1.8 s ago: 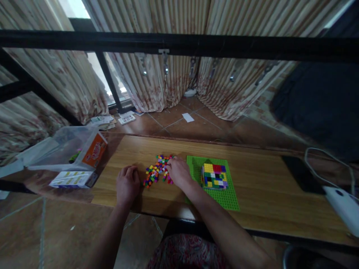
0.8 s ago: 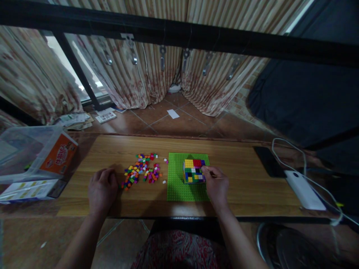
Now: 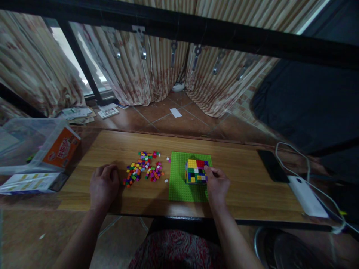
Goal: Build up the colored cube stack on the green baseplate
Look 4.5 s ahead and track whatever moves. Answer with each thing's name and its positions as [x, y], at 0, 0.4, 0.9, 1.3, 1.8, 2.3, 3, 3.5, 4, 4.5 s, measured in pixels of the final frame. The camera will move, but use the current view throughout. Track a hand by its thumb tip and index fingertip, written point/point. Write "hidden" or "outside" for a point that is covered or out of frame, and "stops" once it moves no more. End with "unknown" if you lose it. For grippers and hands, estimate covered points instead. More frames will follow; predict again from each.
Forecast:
small dark purple brick: hidden hidden hidden hidden hidden hidden [180, 170] [214, 172] [209, 167] [208, 166]
right hand: [206, 166]/[207, 170] [206, 166]/[206, 170] [228, 174]/[219, 176] [171, 172]/[167, 174] [147, 153]/[145, 153] [146, 157]/[144, 160] [182, 171]/[181, 166] [215, 171]/[214, 169] [210, 168]/[211, 163] [207, 166]/[210, 163]

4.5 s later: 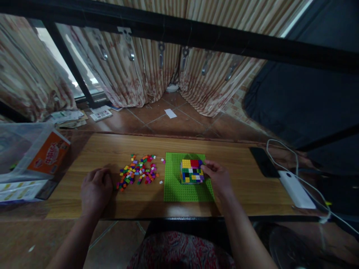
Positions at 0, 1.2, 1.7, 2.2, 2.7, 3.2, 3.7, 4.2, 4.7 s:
small purple brick: hidden hidden hidden [152, 176] [201, 178] [203, 171] stops
right hand: [201, 166]/[203, 163] [188, 174]/[187, 171] [158, 178]/[154, 176] [153, 177]/[151, 178] [203, 178]/[202, 173] [205, 172]/[203, 170] [203, 172]/[203, 171] [200, 169]/[201, 170] [203, 170]/[204, 169]

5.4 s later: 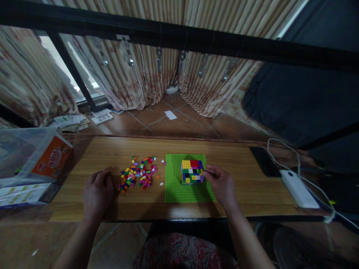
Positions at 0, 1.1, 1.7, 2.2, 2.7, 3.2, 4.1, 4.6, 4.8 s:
right hand: [204, 171]/[204, 168] [202, 169]/[202, 169] [203, 168]/[204, 168] [204, 169]/[205, 169] [204, 168]/[204, 168] [201, 168]/[200, 168] [198, 165]/[198, 163] [200, 164]/[201, 162] [164, 177]/[159, 176]

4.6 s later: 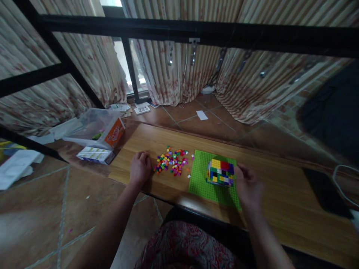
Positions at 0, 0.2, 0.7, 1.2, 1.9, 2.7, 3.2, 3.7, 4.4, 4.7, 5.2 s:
left hand: [149, 158]/[151, 156] [148, 158]/[151, 156] [149, 158]/[151, 156] [148, 158]/[150, 155] [148, 158]/[151, 156] [196, 190]/[190, 197] [213, 203]/[202, 209] [174, 169]/[171, 169] stops
right hand: [236, 167]/[236, 165] [199, 168]/[193, 166] [167, 169]/[164, 168] [166, 169]/[164, 168] [165, 171]/[167, 169] [193, 193]/[187, 193] [215, 204]/[212, 207] [234, 173]/[229, 172] [229, 170]/[231, 172] [229, 169]/[232, 171] [228, 169]/[234, 173]

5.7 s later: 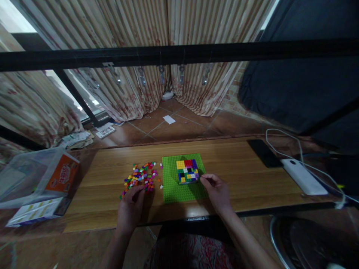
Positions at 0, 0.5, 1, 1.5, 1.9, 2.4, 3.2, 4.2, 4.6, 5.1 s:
small white brick: [161, 187] [161, 187] [168, 184] [178, 182] [187, 169] [186, 168] hidden hidden hidden hidden
small pinkish-white brick: [160, 164] [160, 164] [160, 164] [160, 164] [160, 164] [160, 164] [160, 164] [164, 171] [166, 174] [190, 166]
left hand: [144, 190]/[144, 190] [143, 193]/[146, 190] [123, 201]/[120, 192] [133, 189]/[131, 181] [135, 188]/[134, 181] [136, 187]/[134, 181] [136, 187]/[135, 182] [136, 187]/[135, 182] [133, 180]/[130, 174] [142, 177]/[139, 169]
right hand: [201, 177]/[202, 179] [166, 203]/[162, 208] [162, 188]/[159, 194] [180, 182]/[178, 184] [189, 166]/[188, 167] [186, 167]/[188, 166] [200, 161]/[199, 159] [160, 168]/[158, 169] [167, 174]/[165, 175] [191, 166]/[188, 168]

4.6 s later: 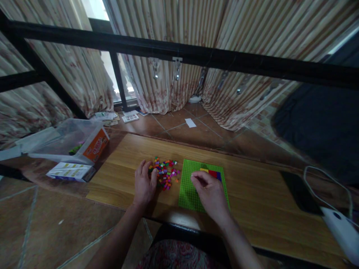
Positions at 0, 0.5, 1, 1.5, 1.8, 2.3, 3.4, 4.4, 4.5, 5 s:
small pinkish-white brick: [192, 176] [216, 177] [211, 176] [216, 175] [212, 176] [211, 176] hidden hidden hidden hidden
small white brick: [176, 163] [176, 163] [176, 163] [176, 163] [176, 163] [176, 163] [177, 164] [200, 182] [212, 180] [216, 178]
left hand: [156, 171]/[153, 164] [164, 171]/[162, 162] [163, 170]/[160, 162] [163, 169]/[160, 162] [163, 169]/[161, 162] [163, 170]/[161, 162] [153, 167]/[155, 161] stops
right hand: [194, 177]/[190, 177] [219, 177]/[214, 178] [213, 176]/[211, 174] [217, 175]/[216, 170] [214, 175]/[215, 169] [212, 175]/[213, 170] [178, 164]/[177, 164] [202, 186]/[197, 183] [215, 185]/[209, 182] [219, 178]/[215, 179]

